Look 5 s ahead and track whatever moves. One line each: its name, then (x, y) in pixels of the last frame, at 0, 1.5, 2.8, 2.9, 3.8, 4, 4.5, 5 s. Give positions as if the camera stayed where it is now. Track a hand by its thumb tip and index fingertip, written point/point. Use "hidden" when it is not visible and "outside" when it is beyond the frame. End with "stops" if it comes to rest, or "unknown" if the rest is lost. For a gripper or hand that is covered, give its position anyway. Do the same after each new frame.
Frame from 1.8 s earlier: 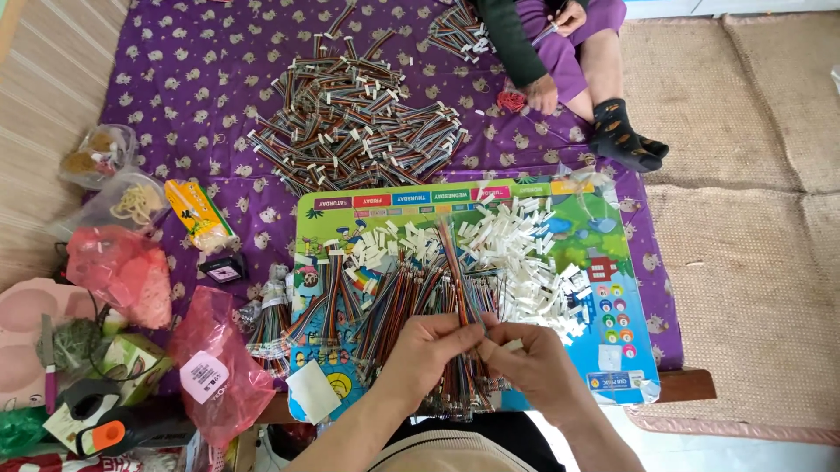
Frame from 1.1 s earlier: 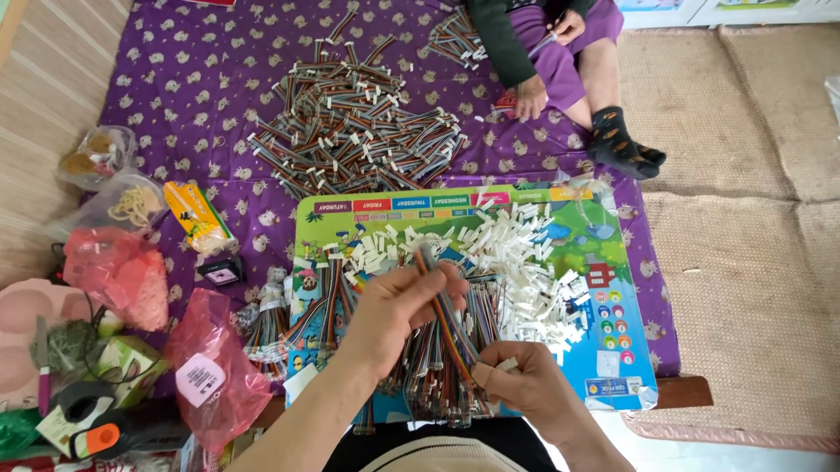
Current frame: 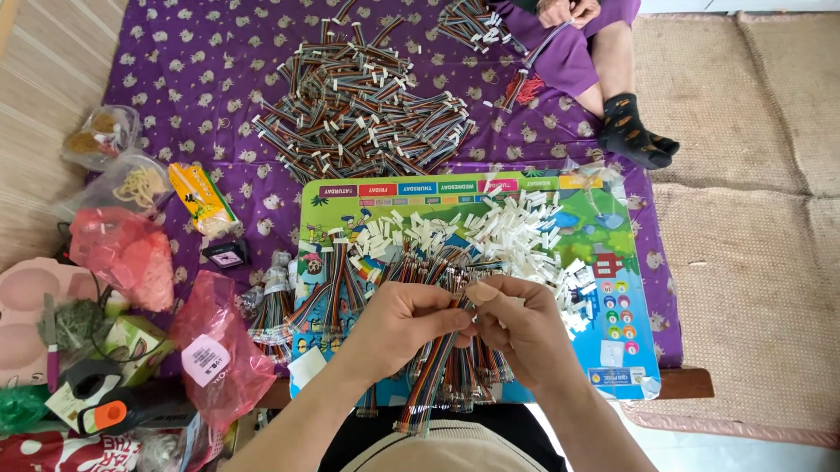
multicolored ribbon cable: (432, 361) (421, 357) (402, 371) (392, 376) (389, 359) (389, 359) (388, 360) (375, 372)
small white plastic connector: hidden (464, 308) (468, 336) (475, 335) (468, 339) (468, 340) (465, 343) (459, 332)
handful of white plastic connectors: hidden (498, 336) (512, 337) (522, 335) (520, 334) (519, 333) (516, 334) (505, 335)
left hand: (470, 319)/(475, 327) (460, 312)/(466, 318) (462, 351)/(467, 360) (462, 360)/(460, 371) (458, 356)/(449, 369) (454, 355)/(444, 367) stops
right hand: (475, 291)/(469, 299) (514, 292)/(461, 285) (472, 345)/(470, 337) (484, 343)/(474, 333) (482, 345)/(472, 335) (478, 345)/(471, 334) (475, 346)/(471, 339) (460, 344)/(460, 342)

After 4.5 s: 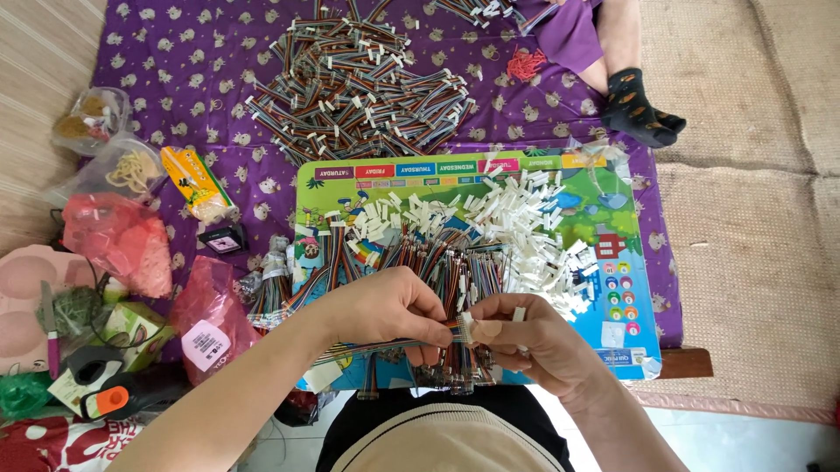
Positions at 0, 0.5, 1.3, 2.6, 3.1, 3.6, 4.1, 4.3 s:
multicolored ribbon cable: (387, 345) (374, 357) (440, 318) (338, 259) stops
multicolored ribbon cable: hidden hidden hidden (435, 280) (431, 291) (467, 290) (463, 290) (439, 321)
small white plastic connector: (466, 326) (460, 316) (455, 312) (362, 216) stops
handful of white plastic connectors: (518, 317) (506, 318) (495, 318) hidden hidden hidden hidden hidden
left hand: (454, 343)/(441, 355) (452, 338)/(440, 353) (446, 325)/(428, 349) (403, 317)/(396, 332) (420, 321)/(410, 340) (393, 333)/(396, 341) (374, 299)/(380, 304) (388, 337)/(396, 340)
right hand: (476, 330)/(472, 323) (461, 328)/(461, 325) (459, 325)/(458, 321) (465, 305)/(450, 301) (440, 318)/(440, 351) (473, 326)/(459, 332) (484, 333)/(466, 341) (488, 378)/(468, 395)

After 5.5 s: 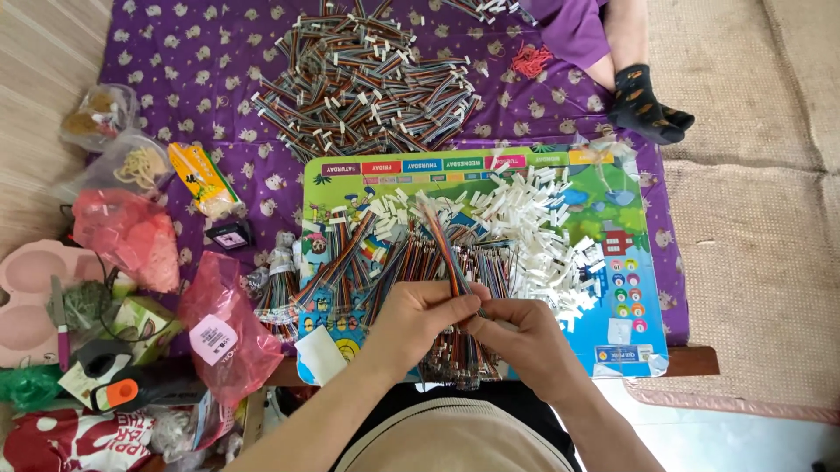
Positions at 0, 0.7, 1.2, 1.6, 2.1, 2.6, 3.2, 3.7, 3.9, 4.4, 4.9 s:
multicolored ribbon cable: (450, 266) (440, 285) (450, 332) (438, 336) (440, 341) (435, 352) (432, 347) (430, 349) (426, 351) (409, 339) (398, 339)
left hand: (480, 303)/(490, 293) (425, 224)/(442, 232) (479, 270)/(477, 298) (476, 282)/(459, 320) (481, 290)/(467, 325) (475, 294)/(452, 333) (474, 289)/(456, 328) (472, 292)/(459, 325) (469, 290)/(454, 322) (464, 273)/(474, 286) (456, 282)/(463, 294)
right hand: (465, 318)/(477, 343) (462, 346)/(452, 356) (499, 250)/(480, 242) (449, 257)/(445, 263) (481, 257)/(471, 264) (478, 262)/(465, 268) (477, 260)/(460, 275) (472, 267)/(467, 281) (457, 267)/(449, 284) (467, 242)/(460, 249) (460, 258)/(452, 263)

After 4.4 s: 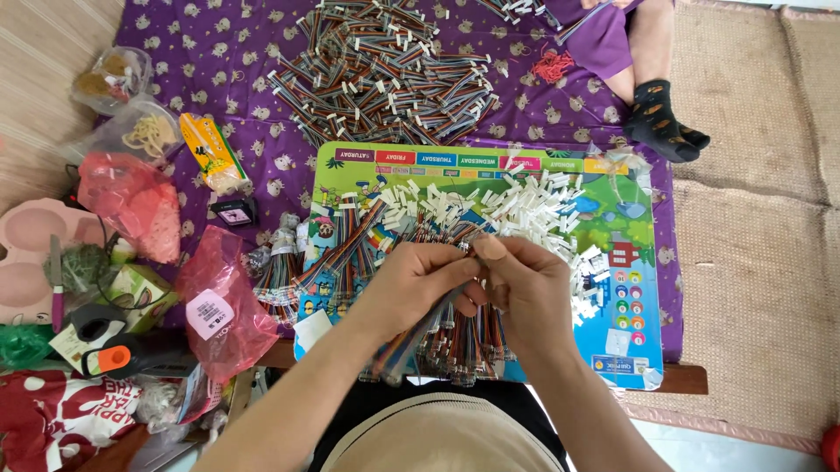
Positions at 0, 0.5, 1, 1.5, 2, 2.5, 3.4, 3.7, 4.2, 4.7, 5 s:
multicolored ribbon cable: (417, 330) (404, 329) (407, 337) (400, 340) (448, 326) (455, 333) (379, 346) (380, 343) (364, 349) (445, 321) (447, 310)
small white plastic connector: hidden hidden (466, 281) (461, 298) (464, 327) (469, 334) (466, 329) (466, 326) (459, 322) (460, 317) (463, 306)
handful of white plastic connectors: hidden hidden (486, 307) (497, 339) hidden hidden (516, 358) (519, 357) (493, 326) (496, 326) (494, 312)
left hand: (479, 270)/(487, 283) (469, 278)/(474, 291) (462, 300)/(471, 305) (453, 318)/(465, 322) (458, 340)/(466, 350) (461, 345)/(472, 349) (455, 346)/(441, 356) (454, 341)/(441, 354) (455, 336)/(439, 350) (448, 327)/(431, 351) (455, 315)/(434, 337)
right hand: (483, 239)/(475, 245) (473, 255)/(464, 259) (491, 285)/(466, 268) (472, 305)/(456, 299) (465, 332)/(448, 323) (469, 334)/(456, 324) (480, 335)/(466, 318) (478, 331)/(467, 319) (460, 329)/(457, 329) (457, 323)/(459, 328) (465, 310)/(465, 312)

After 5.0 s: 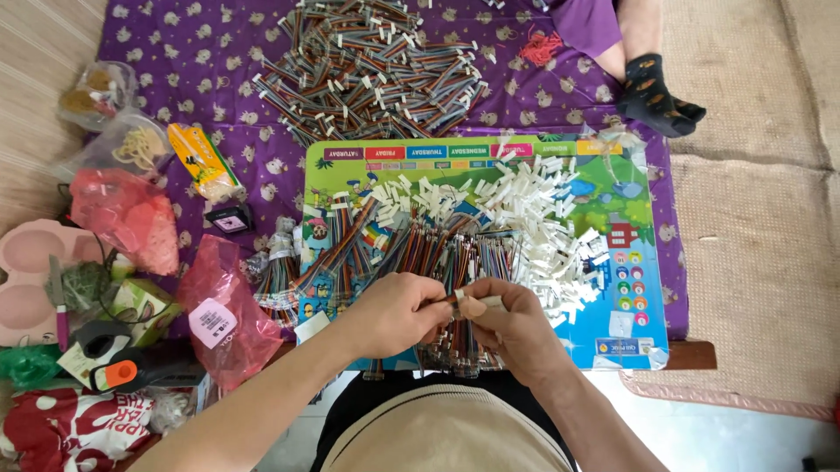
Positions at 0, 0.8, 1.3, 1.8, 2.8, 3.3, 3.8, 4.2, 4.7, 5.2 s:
multicolored ribbon cable: (444, 304) (393, 296) (363, 241) stops
multicolored ribbon cable: hidden hidden hidden hidden (451, 284) (459, 289) (475, 261) (448, 267) (440, 269) (425, 336)
small white plastic connector: (459, 299) (427, 268) (365, 194) stops
handful of white plastic connectors: (492, 303) hidden hidden (500, 339) hidden hidden hidden (501, 327) hidden hidden
left hand: (451, 309)/(432, 332) (420, 289)/(418, 301) (441, 331)/(430, 323) (372, 281)/(419, 307) (442, 319)/(439, 317) (434, 291)/(448, 314) (477, 303)/(496, 292) (449, 235)/(461, 227) (429, 208)/(445, 201) (475, 282)/(476, 295)
right hand: (462, 302)/(463, 304) (480, 286)/(467, 284) (503, 286)/(489, 292) (474, 311)/(457, 319) (447, 321)/(456, 333) (474, 321)/(501, 336) (476, 313)/(475, 329) (466, 323)/(473, 342) (460, 331)/(463, 345) (465, 255)/(452, 251)

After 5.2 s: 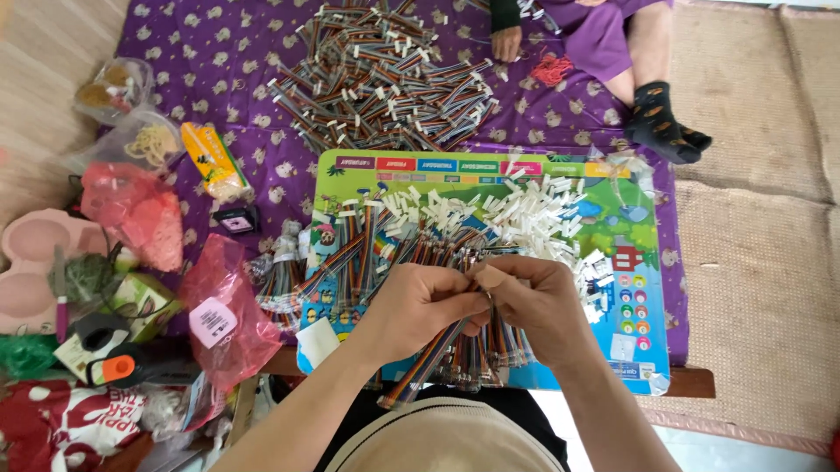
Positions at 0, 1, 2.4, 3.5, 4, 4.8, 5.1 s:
multicolored ribbon cable: (430, 351) (426, 350) (423, 338) (462, 321) (466, 342) (397, 354) (401, 351)
small white plastic connector: hidden hidden hidden (477, 312) (482, 328) stops
handful of white plastic connectors: hidden hidden (499, 320) hidden (530, 354) stops
left hand: (483, 301)/(483, 313) (479, 304)/(486, 314) (461, 298)/(471, 308) (469, 327)/(478, 333) (476, 357)/(474, 367) (472, 352)/(464, 364) (472, 348)/(463, 362)
right hand: (475, 273)/(461, 268) (486, 277)/(480, 295) (491, 277)/(463, 274) (485, 311)/(472, 318) (491, 341)/(481, 332) (500, 336)/(485, 324) (497, 335)/(482, 323)

